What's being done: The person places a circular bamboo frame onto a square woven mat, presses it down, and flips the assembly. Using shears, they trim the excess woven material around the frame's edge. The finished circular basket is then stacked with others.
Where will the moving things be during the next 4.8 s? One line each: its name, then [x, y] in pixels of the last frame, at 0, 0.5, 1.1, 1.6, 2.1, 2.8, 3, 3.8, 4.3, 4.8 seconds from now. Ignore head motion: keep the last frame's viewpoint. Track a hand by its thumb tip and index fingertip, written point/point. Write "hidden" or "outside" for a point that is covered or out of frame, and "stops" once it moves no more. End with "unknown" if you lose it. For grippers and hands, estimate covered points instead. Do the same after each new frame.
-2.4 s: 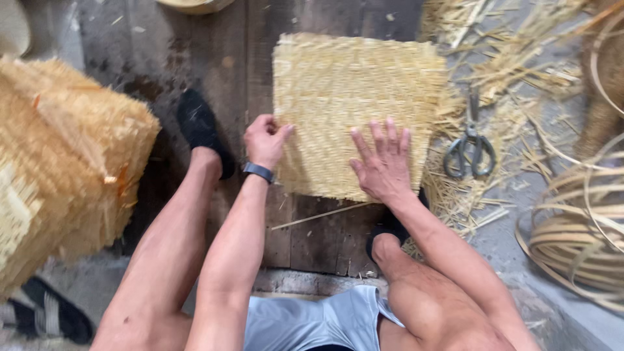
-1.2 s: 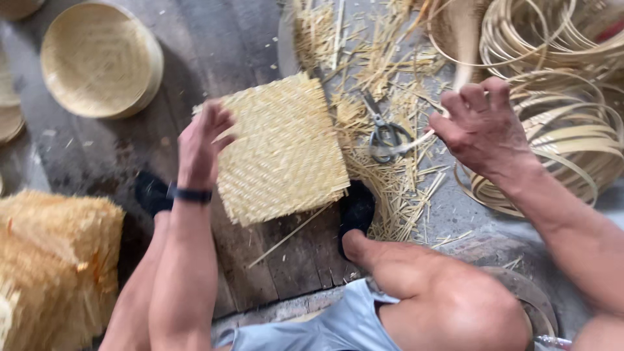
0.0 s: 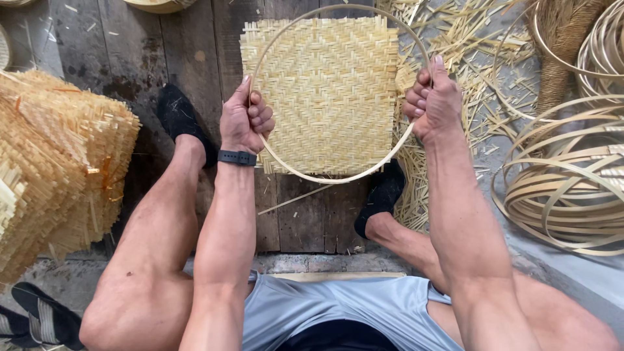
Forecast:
square woven bamboo mat: [320, 96] [320, 96] [320, 96] [320, 96] [320, 96] [323, 87] [319, 77] [321, 105] [318, 100] [314, 112]
circular bamboo hoop: [339, 94] [325, 100] [327, 97] [327, 104] [324, 99] [327, 100] [324, 101] [322, 114] [321, 110] [323, 119]
left hand: [244, 73]/[253, 97] [260, 96]/[256, 87] [265, 107]/[259, 100] [266, 111]/[261, 106] [265, 109]/[261, 102] [314, 44]/[318, 41] [312, 42]/[314, 39] [314, 44]/[308, 56] [303, 43]/[294, 35] [263, 76]/[271, 97]
right hand: [442, 53]/[426, 79] [387, 96]/[391, 84] [388, 96]/[390, 86] [387, 95]/[389, 91] [384, 93]/[387, 90] [299, 168]/[298, 133] [297, 121]/[298, 94] [366, 59]/[363, 81] [318, 16]/[313, 19] [270, 59]/[293, 67]

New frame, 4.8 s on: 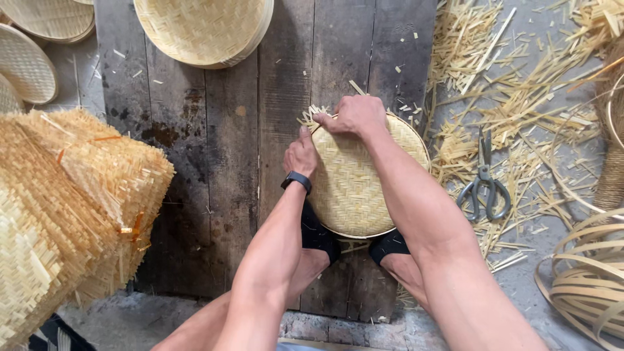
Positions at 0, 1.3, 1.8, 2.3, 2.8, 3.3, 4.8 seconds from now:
square woven bamboo mat: [359, 177] [354, 157] [373, 158] [365, 182] [357, 184] [366, 170] [359, 176]
circular bamboo hoop: [365, 175] [354, 158] [374, 159] [366, 183] [358, 185] [368, 171] [361, 177]
round wooden mold: hidden hidden [375, 158] [367, 181] [359, 184] [369, 171] [362, 176]
metal shears: [485, 180] [485, 180] [485, 180] [485, 180] [469, 166] [464, 203] [436, 170]
left hand: [303, 124]/[308, 140] [281, 139]/[290, 139] [296, 133]/[311, 128] [351, 190]/[336, 159] [381, 173]/[336, 158] [400, 190]/[394, 157] [372, 212]/[396, 182]
right hand: [315, 116]/[337, 119] [438, 139]/[417, 141] [466, 137]/[439, 128] [387, 177]/[387, 146] [458, 177]/[473, 171] [449, 214]/[458, 210] [439, 180]/[454, 174]

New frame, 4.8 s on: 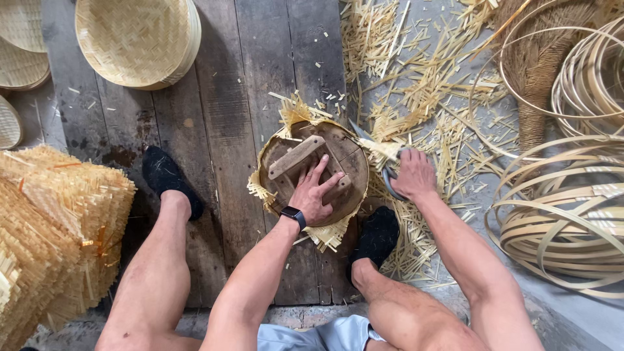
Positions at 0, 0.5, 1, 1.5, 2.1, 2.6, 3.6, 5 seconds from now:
round wooden mold: [313, 173] [311, 174] [309, 176] [309, 167] [304, 172] stops
metal shears: [384, 161] [382, 159] [377, 153] [374, 151] [369, 146] [372, 150] [378, 155] [373, 155]
left hand: [328, 205]/[343, 174] [348, 182]/[313, 160] [341, 199]/[323, 165] [329, 201]/[325, 159] [306, 207]/[320, 170] [341, 176]/[306, 148] [334, 190]/[327, 149] [341, 187]/[316, 159]
right hand: [392, 171]/[405, 163] [392, 168]/[402, 155] [385, 172]/[394, 154] [383, 157]/[390, 138] [375, 145]/[381, 137] [376, 168]/[394, 156] [381, 160]/[397, 164] [386, 158]/[387, 147]

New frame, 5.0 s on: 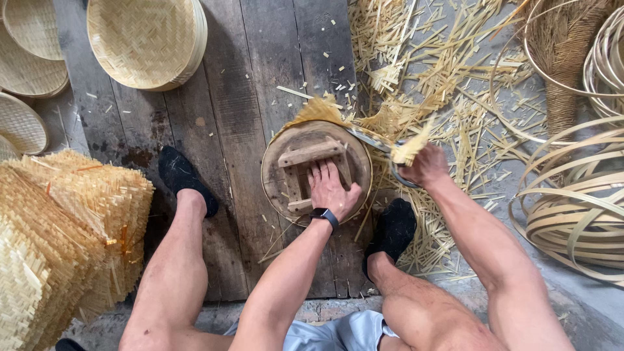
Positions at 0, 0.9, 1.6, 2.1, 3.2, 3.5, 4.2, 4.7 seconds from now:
square woven bamboo mat: [316, 173] [318, 175] [322, 178] [324, 180] [320, 177] [321, 178] [340, 168] [333, 167]
circular bamboo hoop: [316, 173] [318, 175] [322, 178] [324, 180] [320, 177] [321, 178] [340, 168] [333, 167]
round wooden mold: [316, 173] [319, 175] [323, 178] [325, 180] [334, 167] stops
metal shears: [388, 153] [390, 152] [379, 156] [378, 145] [440, 134] stops
left hand: [354, 187]/[328, 159] [338, 216]/[337, 176] [333, 220]/[338, 182] [319, 223]/[339, 192] [351, 133]/[344, 127] [335, 115]/[330, 123] [288, 171]/[284, 175] [311, 216]/[306, 215]
right hand: [402, 156]/[403, 143] [400, 151]/[411, 152] [390, 164]/[406, 154] [405, 146]/[403, 145] [366, 170]/[369, 171] [366, 176]/[373, 174] [390, 176]/[395, 166] [381, 189]/[385, 188]

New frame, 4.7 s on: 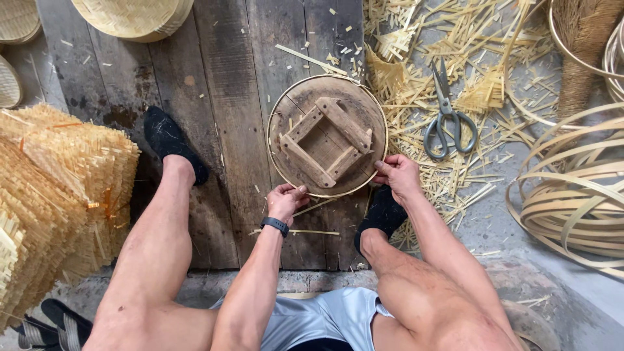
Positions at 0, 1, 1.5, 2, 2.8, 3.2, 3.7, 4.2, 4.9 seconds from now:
square woven bamboo mat: [328, 136] [241, 90] [298, 110] [323, 108] outside outside outside [112, 12] [112, 12]
circular bamboo hoop: [328, 136] [241, 90] [298, 110] [323, 108] outside outside outside [112, 12] [112, 12]
round wooden mold: [328, 137] [393, 152] [361, 158] [340, 143] [307, 120] stops
left hand: [302, 187]/[297, 186] [169, 115]/[188, 108] [219, 89]/[235, 96] [368, 176]/[362, 126] [205, 58]/[215, 48] [163, 22]/[165, 5] [167, 26]/[172, 10] [52, 122]/outside [5, 253]/[17, 262]
right hand: [378, 162]/[381, 161] [441, 139]/[405, 123] [388, 137]/[380, 145] [379, 159]/[382, 169] [394, 172]/[393, 167] [398, 176]/[397, 172] [394, 176]/[395, 172] [378, 157]/[370, 164] [388, 149]/[386, 157]

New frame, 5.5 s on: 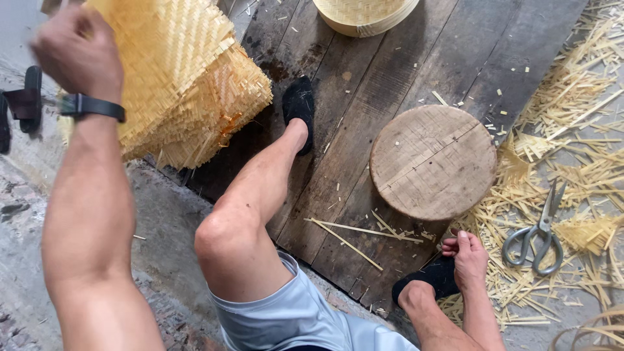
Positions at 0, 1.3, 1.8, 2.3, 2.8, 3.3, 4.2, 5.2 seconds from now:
square woven bamboo mat: [146, 63] [433, 173] [476, 184] [439, 164] [451, 165] stops
circular bamboo hoop: hidden hidden hidden hidden hidden outside [604, 158] [491, 204]
left hand: [76, 2]/[96, 24] [373, 158]/[363, 152] [426, 215]/[428, 210] [373, 157]/[365, 146] [371, 138]/[350, 111] [382, 110]/[365, 87] [479, 84]/[485, 107] [456, 100]/[436, 121]
right hand: [463, 233]/[455, 234] [423, 207]/[444, 181] [413, 208]/[431, 182] [449, 203]/[474, 182] outside outside outside outside/[594, 179]

